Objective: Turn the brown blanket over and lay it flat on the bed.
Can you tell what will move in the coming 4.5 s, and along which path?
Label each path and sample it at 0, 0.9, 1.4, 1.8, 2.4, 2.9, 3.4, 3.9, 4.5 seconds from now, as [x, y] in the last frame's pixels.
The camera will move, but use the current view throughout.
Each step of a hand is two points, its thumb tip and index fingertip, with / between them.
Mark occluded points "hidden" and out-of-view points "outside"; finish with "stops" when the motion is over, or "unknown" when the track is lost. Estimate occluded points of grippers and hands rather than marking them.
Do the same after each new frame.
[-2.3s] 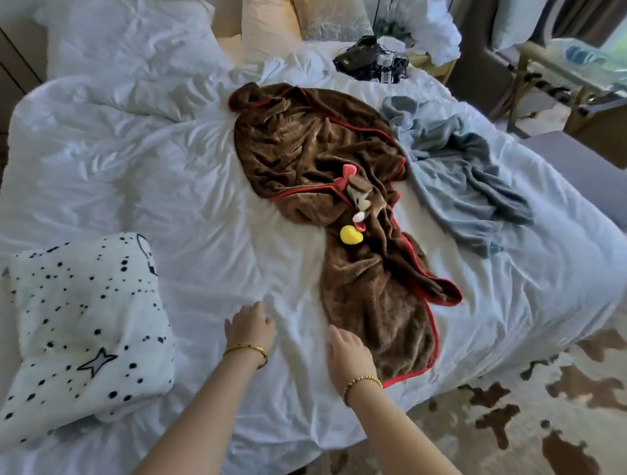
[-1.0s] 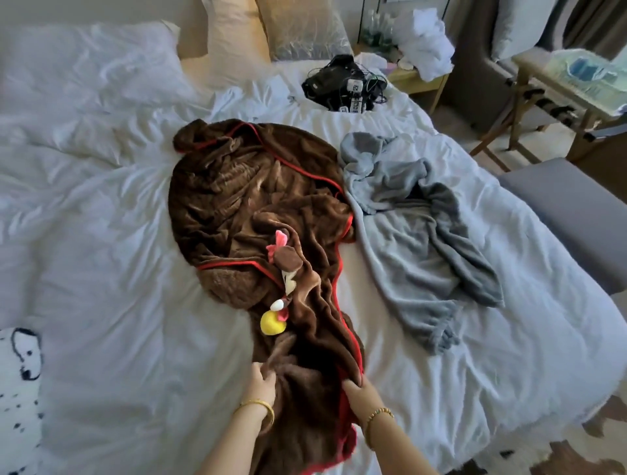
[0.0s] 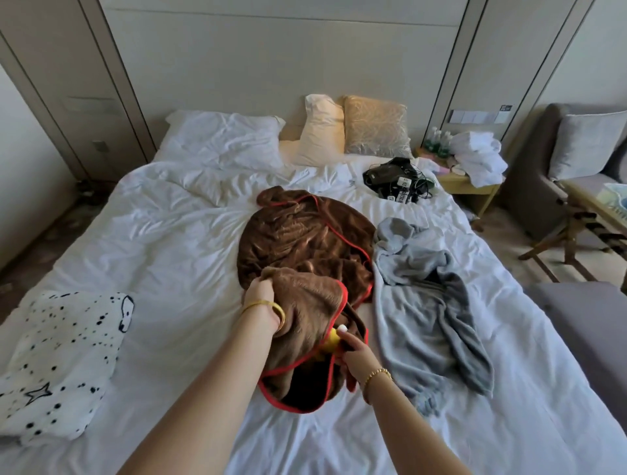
brown blanket with red trim: [306, 279] [307, 315] [307, 281] [308, 304] [299, 279] [289, 295] [278, 285] [286, 291] [284, 279]
left hand: [267, 275]/[266, 277] [311, 302]/[316, 275] [284, 235]/[289, 254] [307, 295]/[303, 274] [207, 250]/[222, 234] [243, 261]/[252, 260] [177, 270]/[171, 270] [207, 271]/[213, 278] [182, 276]/[196, 277]
right hand: [342, 351]/[336, 332] [308, 294]/[299, 292] [321, 296]/[318, 296] [309, 284]/[298, 283] [333, 290]/[327, 298] [242, 280]/[257, 274] [259, 303]/[257, 311] [225, 331]/[243, 319] [253, 325]/[260, 299]

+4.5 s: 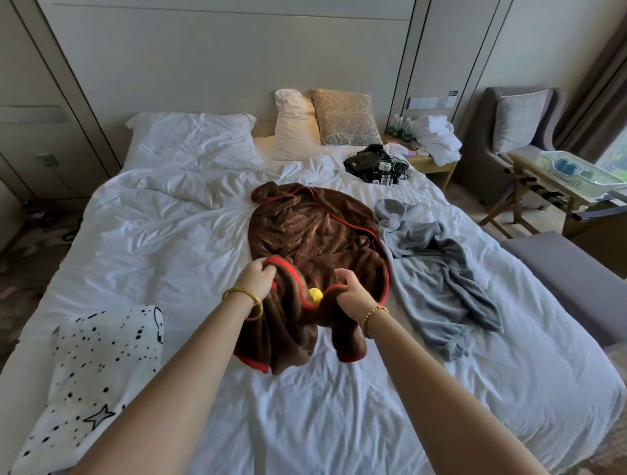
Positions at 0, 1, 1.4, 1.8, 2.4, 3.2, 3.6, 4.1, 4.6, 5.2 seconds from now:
brown blanket with red trim: [313, 264] [319, 268] [322, 273] [318, 268] [312, 261] [309, 270] [302, 270] [298, 272] [298, 260] [300, 269]
left hand: [271, 262]/[275, 263] [283, 275]/[284, 275] [283, 298]/[272, 307] unknown
right hand: [340, 296]/[334, 275] [333, 321]/[337, 305] [352, 302]/[359, 305] unknown

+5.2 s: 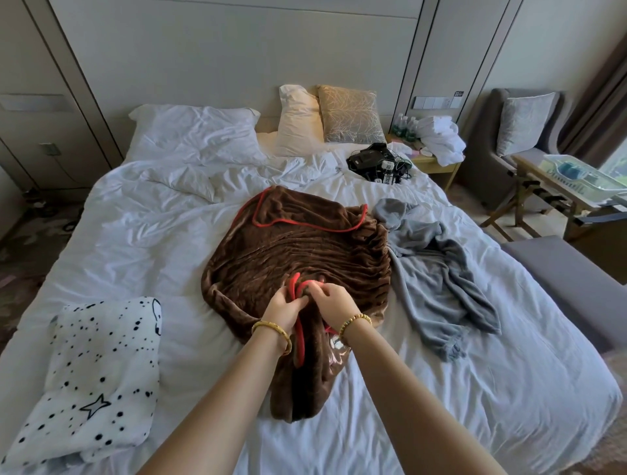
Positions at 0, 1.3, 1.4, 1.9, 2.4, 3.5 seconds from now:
brown blanket with red trim: [299, 264] [295, 260] [296, 260] [296, 261] [296, 259] [339, 284]
left hand: [308, 298]/[303, 288] [306, 280]/[315, 295] [310, 280]/[320, 283] [311, 291]/[313, 271] [311, 273]/[312, 283] [326, 202]/[330, 209]
right hand: [309, 281]/[307, 301] [329, 275]/[322, 274] [317, 279]/[312, 266] [323, 279]/[316, 262] [316, 294]/[300, 277] [426, 345]/[418, 339]

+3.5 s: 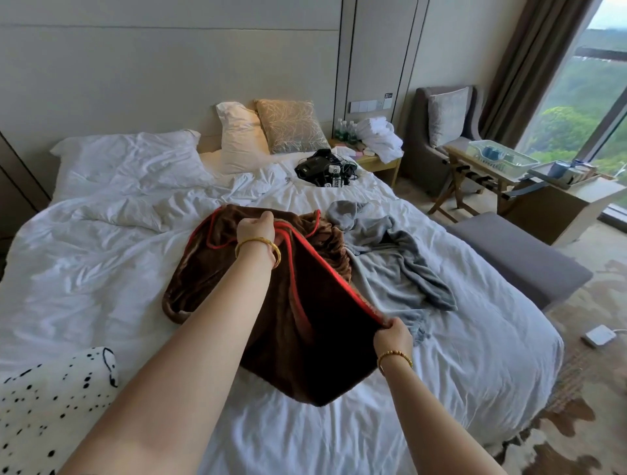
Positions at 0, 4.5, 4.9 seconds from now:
brown blanket with red trim: [294, 294] [209, 394] [216, 352]
left hand: [266, 217]/[271, 223] outside outside/[130, 472]
right hand: [387, 335]/[379, 332] [336, 444]/[331, 428] [338, 391]/[331, 383]

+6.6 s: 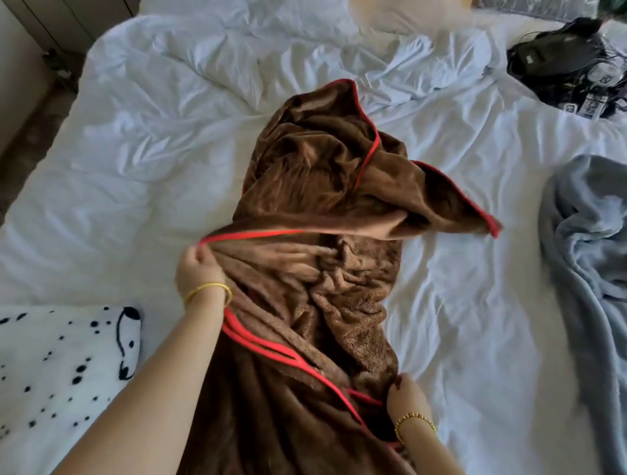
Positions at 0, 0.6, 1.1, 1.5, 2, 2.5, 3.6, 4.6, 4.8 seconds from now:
brown blanket with red trim: [318, 269] [313, 291] [311, 302] [311, 299] [310, 298] [303, 305] [305, 321] [301, 314] [312, 306]
left hand: [202, 246]/[202, 252] [226, 359]/[235, 355] [221, 375]/[224, 361] [243, 367]/[244, 377] [235, 366]/[239, 376] [187, 370]/[188, 363] [199, 398]/[202, 401] [193, 392]/[187, 410] [217, 338]/[216, 341]
right hand: [398, 384]/[394, 387] [381, 396]/[384, 408] [403, 413]/[403, 420] [396, 411]/[397, 416] [395, 408]/[395, 416] [394, 406]/[393, 416] [404, 441]/[406, 434] [386, 434]/[393, 439] [374, 378]/[381, 387]

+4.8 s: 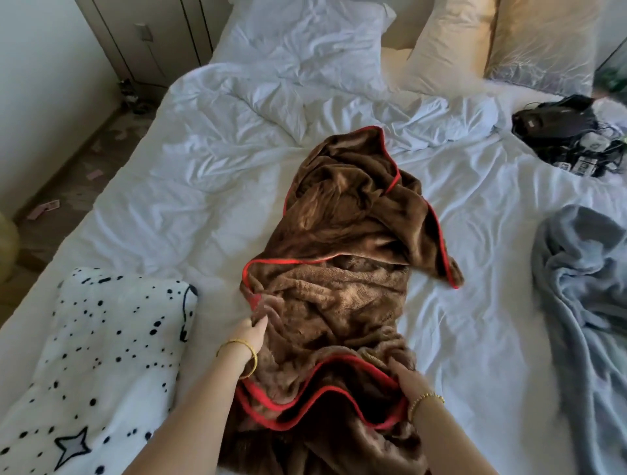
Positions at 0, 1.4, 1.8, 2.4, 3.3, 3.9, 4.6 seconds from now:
brown blanket with red trim: [338, 299] [389, 416] [335, 301] [314, 439] outside [368, 380] outside
left hand: [264, 312]/[259, 318] [319, 340]/[308, 319] [232, 383]/[231, 373] [224, 416]/[219, 412] unknown
right hand: [384, 361]/[388, 373] [619, 417]/[590, 389] outside/[517, 434] outside unknown

